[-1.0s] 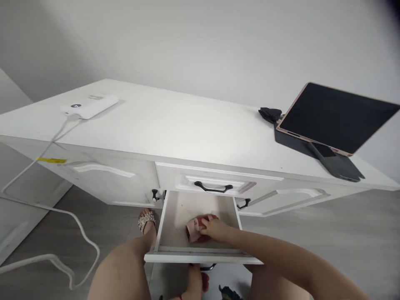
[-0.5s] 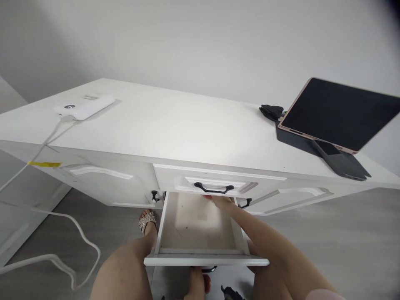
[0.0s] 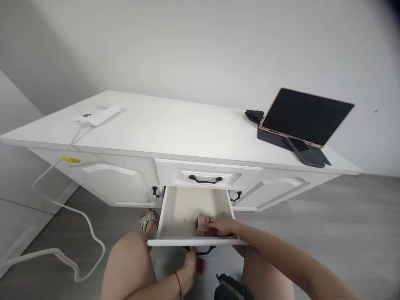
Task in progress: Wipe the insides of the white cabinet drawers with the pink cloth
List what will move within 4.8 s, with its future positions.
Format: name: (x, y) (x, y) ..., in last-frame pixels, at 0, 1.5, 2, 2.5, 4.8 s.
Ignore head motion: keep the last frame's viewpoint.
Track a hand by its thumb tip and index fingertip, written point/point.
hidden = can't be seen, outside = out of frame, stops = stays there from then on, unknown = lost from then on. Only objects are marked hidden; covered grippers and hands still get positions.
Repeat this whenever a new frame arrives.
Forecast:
pink cloth: (206, 225) (164, 251) (229, 219) (205, 217) (227, 225)
white drawer with black handle: (197, 221) (200, 213) (200, 206) (198, 202) hidden
left hand: (194, 248)/(200, 254) (178, 258)/(172, 262) (236, 235)/(239, 233) (203, 232)/(213, 226) unknown
right hand: (217, 232)/(210, 231) (210, 248)/(205, 235) (201, 225)/(196, 214) (201, 244)/(203, 222) (204, 243)/(203, 225)

